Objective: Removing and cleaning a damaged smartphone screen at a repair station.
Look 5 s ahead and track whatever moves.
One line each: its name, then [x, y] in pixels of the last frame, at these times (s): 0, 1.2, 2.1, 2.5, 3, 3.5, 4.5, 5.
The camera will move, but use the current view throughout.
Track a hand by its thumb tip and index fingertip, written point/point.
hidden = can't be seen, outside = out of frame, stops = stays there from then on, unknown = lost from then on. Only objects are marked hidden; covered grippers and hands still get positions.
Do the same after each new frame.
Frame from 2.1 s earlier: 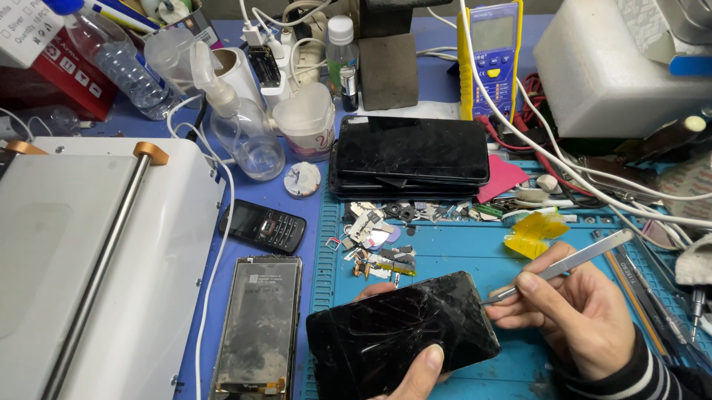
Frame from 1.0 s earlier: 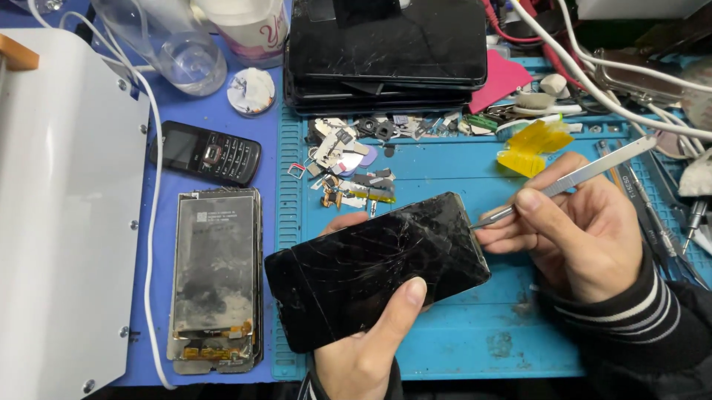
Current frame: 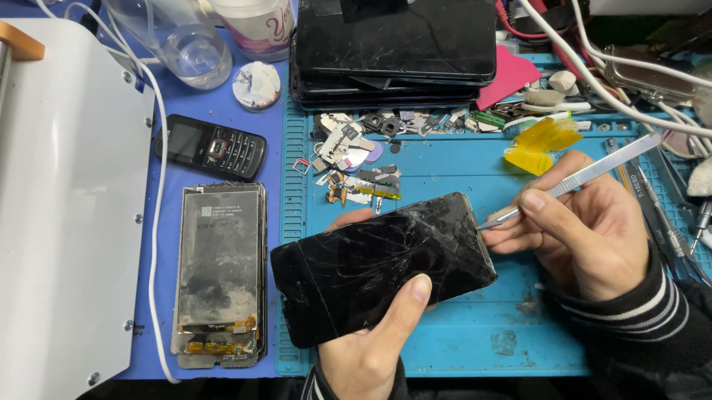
silver metal scalpel: [571, 182] [570, 184] [571, 185] [565, 183] [570, 181] [570, 178] [585, 172] [580, 174]
right hand: [533, 200]/[535, 195] [533, 201]/[535, 196] [532, 205]/[533, 197] [533, 200]/[530, 195] [540, 192]/[538, 188] [540, 193]/[536, 189] [546, 188]/[545, 177] [538, 192]/[538, 180]

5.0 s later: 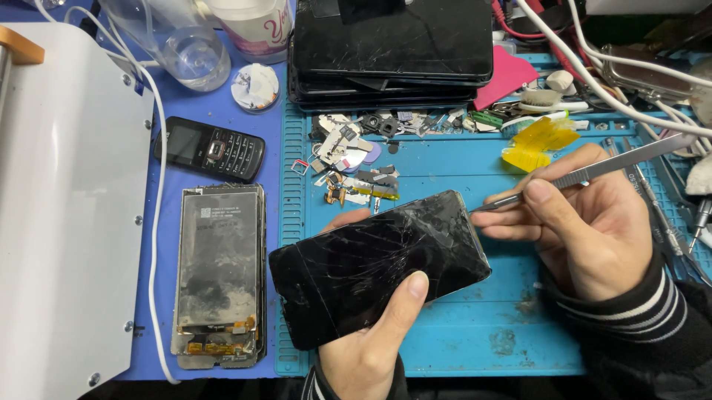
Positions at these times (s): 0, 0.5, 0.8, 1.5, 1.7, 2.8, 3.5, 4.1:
cracked black smartphone: [379, 268] [389, 272] [396, 285] [393, 285] [391, 280] [369, 275] stops
silver metal scalpel: [581, 176] [555, 168] [516, 205] [513, 202] [518, 197] [505, 220] [504, 220] [563, 200]
left hand: [417, 283]/[368, 214] [427, 287]/[378, 219] [436, 297]/[385, 225] [433, 297]/[377, 222] [429, 295]/[375, 220] [409, 283]/[345, 216] stops
right hand: [538, 193]/[539, 181] [529, 203]/[503, 192] [477, 242]/[477, 236] [480, 230]/[475, 232] [484, 226]/[479, 231] [470, 249]/[492, 261] [473, 257]/[474, 255] [566, 165]/[509, 174]

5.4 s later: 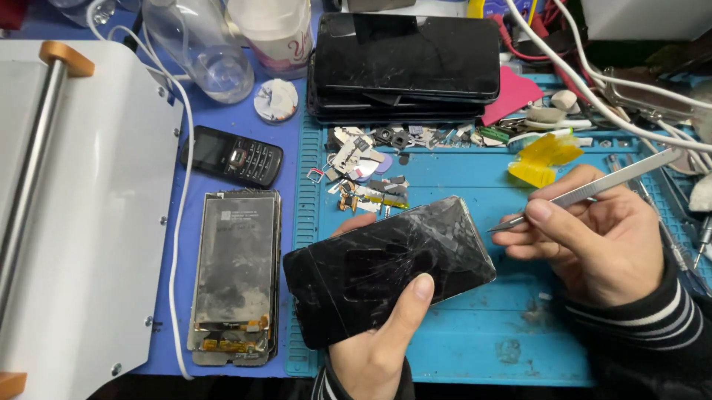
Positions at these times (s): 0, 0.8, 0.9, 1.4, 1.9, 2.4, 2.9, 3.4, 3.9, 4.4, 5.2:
cracked black smartphone: [389, 271] [392, 270] [392, 270] [388, 271] [389, 271] [393, 272] [397, 275] [392, 274] [388, 269] [395, 266] [374, 264]
silver metal scalpel: [583, 192] [586, 203] [585, 204] [582, 210] [584, 209] [586, 209] [586, 205] [585, 204] [577, 201] [573, 203] [587, 201]
left hand: [423, 284]/[373, 220] [426, 287]/[378, 219] [426, 287]/[378, 219] [424, 287]/[378, 221] [424, 288]/[381, 222] [426, 288]/[382, 221] [429, 288]/[388, 223] [427, 292]/[389, 218] [415, 289]/[394, 244] [414, 287]/[392, 244] [399, 281]/[356, 228]
right hand: [538, 211]/[534, 204] [536, 217]/[544, 213] [536, 217]/[544, 214] [533, 222]/[547, 214] [535, 223]/[548, 215] [538, 219]/[550, 214] [539, 218]/[549, 210] [535, 222]/[545, 211] [533, 225]/[534, 219] [532, 231]/[529, 228] [548, 215]/[549, 210]

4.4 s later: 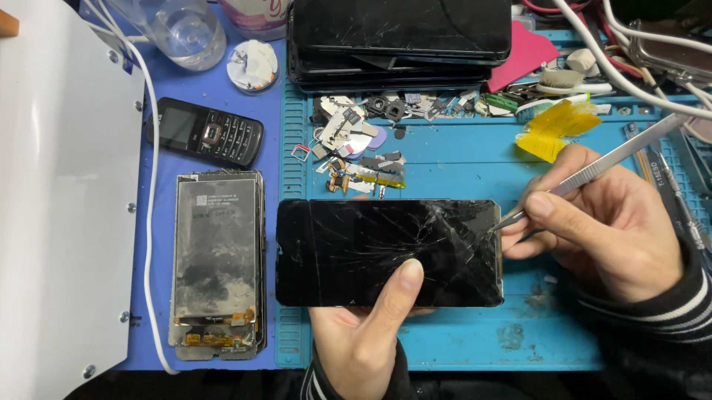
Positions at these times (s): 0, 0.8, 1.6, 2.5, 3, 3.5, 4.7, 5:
cracked black smartphone: [389, 252] [366, 251] [340, 251] [353, 252] [353, 254] [354, 253] [384, 260] [404, 258]
silver metal scalpel: [587, 173] [606, 171] [575, 247] [598, 210] [577, 196] [596, 178] [607, 156] [587, 160]
left hand: [411, 275]/[386, 227] [395, 271]/[344, 211] [376, 271]/[295, 202] [382, 274]/[311, 203] [385, 276]/[310, 205] [383, 274]/[309, 198] [415, 284]/[355, 200] [433, 283]/[381, 197]
right hand: [540, 205]/[536, 201] [560, 188]/[560, 182] [487, 236]/[500, 227] [527, 218]/[528, 226] [518, 221]/[521, 240] [547, 193]/[536, 205] [579, 172]/[572, 156] [559, 185]/[552, 154]

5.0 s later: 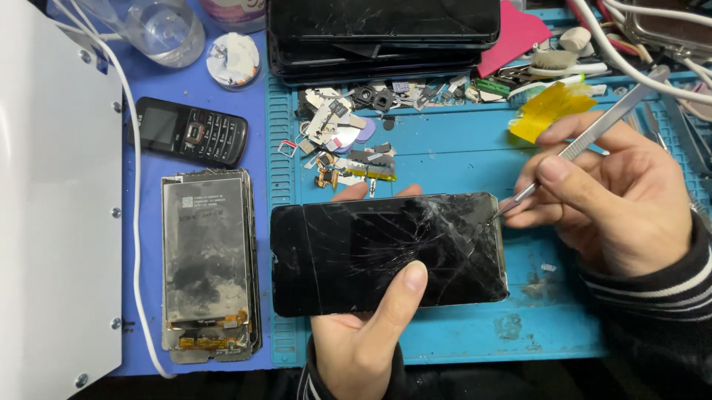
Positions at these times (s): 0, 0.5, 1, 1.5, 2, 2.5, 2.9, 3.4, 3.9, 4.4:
cracked black smartphone: [389, 253] [387, 255] [386, 241] [389, 215] [383, 215] [382, 214] [380, 213] [379, 214] [376, 212] [317, 217]
silver metal scalpel: [581, 142] [583, 140] [566, 151] [562, 154] [564, 157] [563, 157] [553, 163] [553, 166] [573, 160] [564, 193]
left hand: [420, 278]/[364, 190] [424, 279]/[371, 188] [406, 271]/[373, 216] [429, 282]/[358, 184] [424, 283]/[345, 186] [424, 283]/[347, 189] [426, 282]/[343, 194] [423, 282]/[332, 189] [419, 278]/[326, 189] [370, 264]/[262, 202]
right hand: [552, 169]/[545, 137] [544, 178]/[547, 144] [528, 198]/[528, 158] [526, 196]/[525, 169] [534, 190]/[534, 169] [525, 198]/[532, 178] [518, 203]/[523, 195] [522, 195]/[524, 190] [542, 177]/[546, 169] [486, 210]/[515, 197]

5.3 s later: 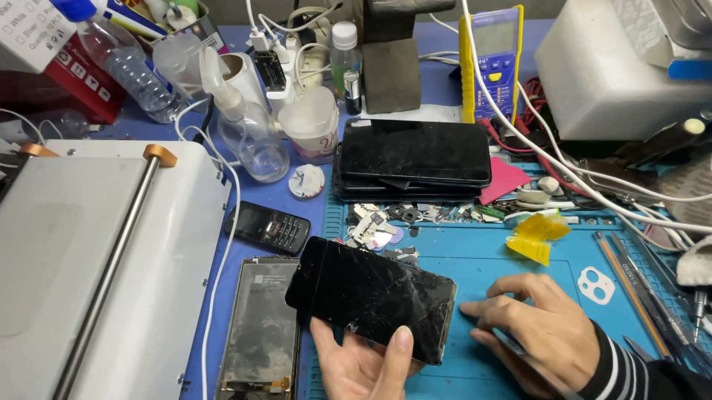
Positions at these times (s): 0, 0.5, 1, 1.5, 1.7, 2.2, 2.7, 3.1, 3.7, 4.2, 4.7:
cracked black smartphone: [372, 300] [371, 302] [377, 300] [399, 294] [397, 286] [398, 281] [397, 278] [389, 277] [387, 281] [402, 284] [390, 283]
silver metal scalpel: [523, 353] [542, 333] [613, 280] [576, 251] [569, 253] [548, 262] [547, 267] [552, 265] [550, 271] [544, 267] [548, 262]
left hand: [404, 338]/[328, 282] [403, 341]/[327, 285] [410, 338]/[332, 276] [424, 342]/[368, 275] [426, 337]/[374, 268] [428, 334]/[375, 264] [429, 334]/[376, 265] [434, 341]/[358, 269] [439, 347]/[403, 298] [434, 339]/[397, 275] [422, 330]/[366, 263]
right hand: [480, 337]/[476, 319] [496, 323]/[473, 311] [556, 282]/[541, 277] [556, 257]/[537, 243] [545, 268]/[543, 245] [532, 271]/[530, 264] [533, 276]/[542, 259] [533, 275]/[543, 261] [529, 277]/[544, 256] [526, 284]/[530, 268] [535, 273]/[539, 259]

